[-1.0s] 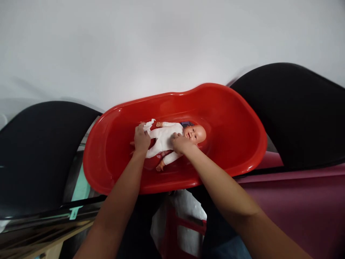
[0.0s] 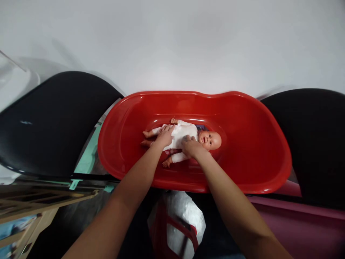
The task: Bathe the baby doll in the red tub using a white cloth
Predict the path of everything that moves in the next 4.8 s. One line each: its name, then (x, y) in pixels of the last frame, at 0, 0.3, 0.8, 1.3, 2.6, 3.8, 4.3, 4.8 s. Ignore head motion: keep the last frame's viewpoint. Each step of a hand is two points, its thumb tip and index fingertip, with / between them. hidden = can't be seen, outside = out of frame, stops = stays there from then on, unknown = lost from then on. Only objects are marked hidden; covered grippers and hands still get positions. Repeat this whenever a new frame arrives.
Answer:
left hand: (172, 134)/(174, 123) (170, 134)/(172, 125) (160, 129)/(161, 123) (166, 134)/(171, 125) (166, 129)/(166, 126) unknown

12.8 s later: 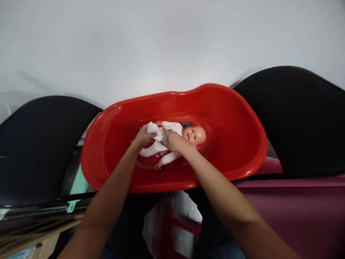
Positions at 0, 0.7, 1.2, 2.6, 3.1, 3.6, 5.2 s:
baby doll with white body: (170, 135) (169, 140) hidden (167, 148) stops
white cloth with yellow pattern: (154, 130) (180, 115) (184, 114) (175, 128) hidden hidden hidden
left hand: (158, 133)/(154, 128) (162, 126)/(163, 119) unknown
right hand: (162, 141)/(161, 128) (180, 116)/(180, 115) (188, 110)/(185, 116) (178, 125)/(180, 129) unknown

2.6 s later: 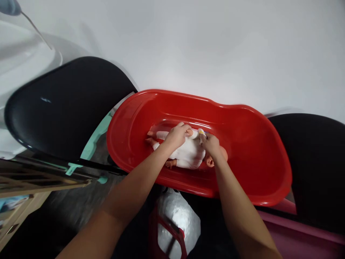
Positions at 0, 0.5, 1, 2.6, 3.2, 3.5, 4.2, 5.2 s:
white cloth with yellow pattern: (199, 135) hidden hidden hidden (197, 133) (193, 130) (196, 133) (199, 132)
left hand: (185, 133)/(190, 132) (186, 134)/(193, 133) (187, 136)/(194, 135) (186, 134)/(196, 133) (186, 130)/(193, 128) (183, 128)/(186, 125) (187, 131)/(190, 128) (189, 132)/(196, 130)

